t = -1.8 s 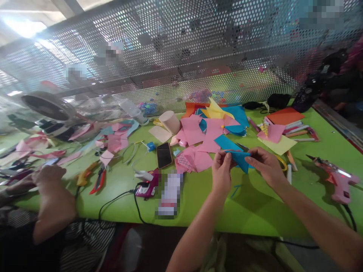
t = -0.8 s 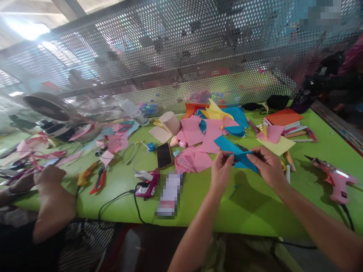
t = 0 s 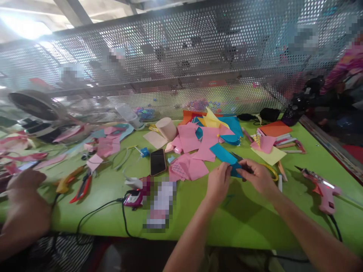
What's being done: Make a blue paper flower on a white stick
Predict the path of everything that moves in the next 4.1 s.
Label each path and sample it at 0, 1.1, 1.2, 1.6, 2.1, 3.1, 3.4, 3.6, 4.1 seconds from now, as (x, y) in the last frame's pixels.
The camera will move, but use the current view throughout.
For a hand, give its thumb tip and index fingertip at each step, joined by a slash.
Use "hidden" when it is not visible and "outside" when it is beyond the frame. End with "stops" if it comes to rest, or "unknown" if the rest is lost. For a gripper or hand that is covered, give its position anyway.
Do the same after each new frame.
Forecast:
folded blue paper petal: (237, 168) (236, 164) (239, 162) (258, 148) (264, 145) (252, 155) stops
blue paper flower on a stick: (230, 139) (230, 139) (230, 139) (230, 138) (248, 145) (243, 156) stops
left hand: (230, 168)/(229, 174) (227, 159)/(227, 166) (227, 151)/(228, 158) (224, 137)/(224, 134) (237, 144)/(238, 142) (236, 160)/(243, 153) (239, 161)/(245, 153) (243, 157)/(243, 153) (241, 155)/(239, 152)
right hand: (236, 169)/(237, 170) (240, 165)/(241, 164) (242, 162)/(244, 162) (261, 149)/(262, 150) (268, 146)/(268, 146) (255, 156)/(257, 157) (255, 156)/(257, 156) (254, 156)/(256, 157) (267, 144)/(256, 153)

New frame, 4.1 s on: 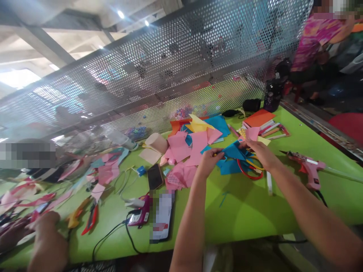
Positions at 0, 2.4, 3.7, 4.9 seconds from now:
folded blue paper petal: (235, 150) (225, 164) (224, 165) (225, 163)
blue paper flower on a stick: (229, 153) (214, 144) stops
left hand: (226, 153)/(226, 150) (216, 155)/(214, 153) (214, 157)/(221, 160) (214, 151)/(220, 159)
right hand: (245, 138)/(240, 148) (226, 160)/(231, 166) (225, 162)/(231, 167) (231, 156)/(233, 159)

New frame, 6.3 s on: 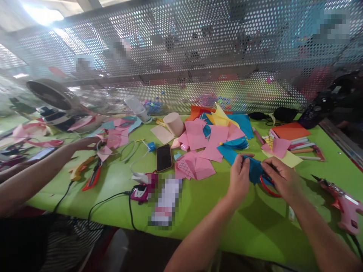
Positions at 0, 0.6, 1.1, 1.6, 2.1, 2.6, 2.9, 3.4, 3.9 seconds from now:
folded blue paper petal: (255, 171) (256, 171) (255, 171) (252, 170) (254, 170) (254, 166) (255, 164) (262, 163) (271, 159)
left hand: (247, 158)/(253, 158) (249, 157)/(252, 160) (250, 157)/(250, 163) (243, 158)/(239, 154) (249, 157)/(247, 155) (253, 160)/(254, 163) (254, 160)/(253, 169) (258, 160)/(256, 170) (233, 146)/(233, 141)
right hand: (261, 164)/(262, 169) (262, 163)/(263, 170) (260, 164)/(259, 169) (257, 166)/(257, 168) (257, 166)/(258, 169) (260, 164)/(262, 169) (261, 165)/(262, 167) (267, 161)/(269, 164) (278, 156)/(279, 156)

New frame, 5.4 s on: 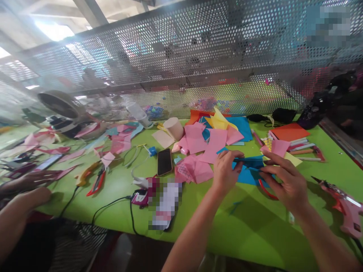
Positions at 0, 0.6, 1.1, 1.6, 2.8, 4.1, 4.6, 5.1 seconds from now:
folded blue paper petal: (254, 162) (254, 164) (253, 164) (257, 169) (229, 186) (229, 196) (233, 193) (233, 194)
blue paper flower on a stick: (244, 161) (246, 163) (243, 161) (226, 152) stops
pink hot glue gun: (347, 205) (347, 205) (347, 205) (347, 205) (347, 205) hidden outside (347, 235)
left hand: (239, 161)/(243, 158) (243, 160)/(243, 164) (237, 157)/(237, 158) (253, 163)/(254, 162) (226, 181)/(230, 176) (229, 186)/(226, 193) (235, 195)/(233, 186) (236, 194)/(232, 190)
right hand: (263, 173)/(260, 171) (260, 174)/(258, 173) (263, 169)/(262, 169) (261, 165)/(262, 167) (255, 168)/(255, 170) unknown

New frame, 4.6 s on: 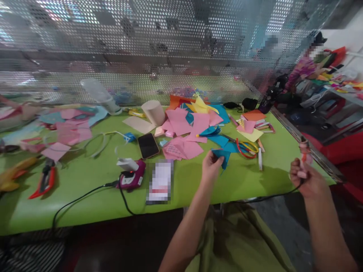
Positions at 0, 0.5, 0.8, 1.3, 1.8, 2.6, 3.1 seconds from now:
pink hot glue gun: (305, 156) (288, 162) (265, 164) (261, 165) (260, 165) stops
left hand: (225, 157)/(222, 153) (226, 156)/(221, 156) (226, 156)/(221, 157) (226, 156)/(222, 157) (226, 156)/(222, 157) stops
right hand: (299, 159)/(296, 165) (287, 166)/(273, 165) (260, 170)/(255, 172) (254, 171)/(251, 173) (253, 171)/(251, 174) (251, 172)/(251, 176) (251, 172)/(251, 178)

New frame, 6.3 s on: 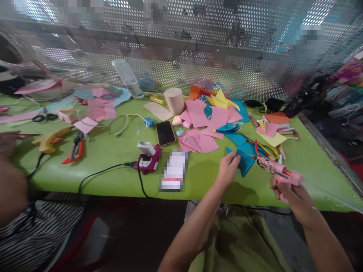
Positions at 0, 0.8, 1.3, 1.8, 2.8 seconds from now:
folded blue paper petal: (244, 162) (237, 156) (230, 153) (236, 156) (231, 157)
pink hot glue gun: (282, 175) (322, 165) stops
blue paper piece: (248, 149) (248, 149) (248, 149) (248, 149) (260, 158)
left hand: (241, 155)/(236, 163) (235, 150)/(231, 158) (224, 146)/(224, 150) (235, 150)/(227, 150) (232, 157)/(227, 148)
right hand: (277, 183)/(273, 188) (318, 167)/(302, 169) unknown

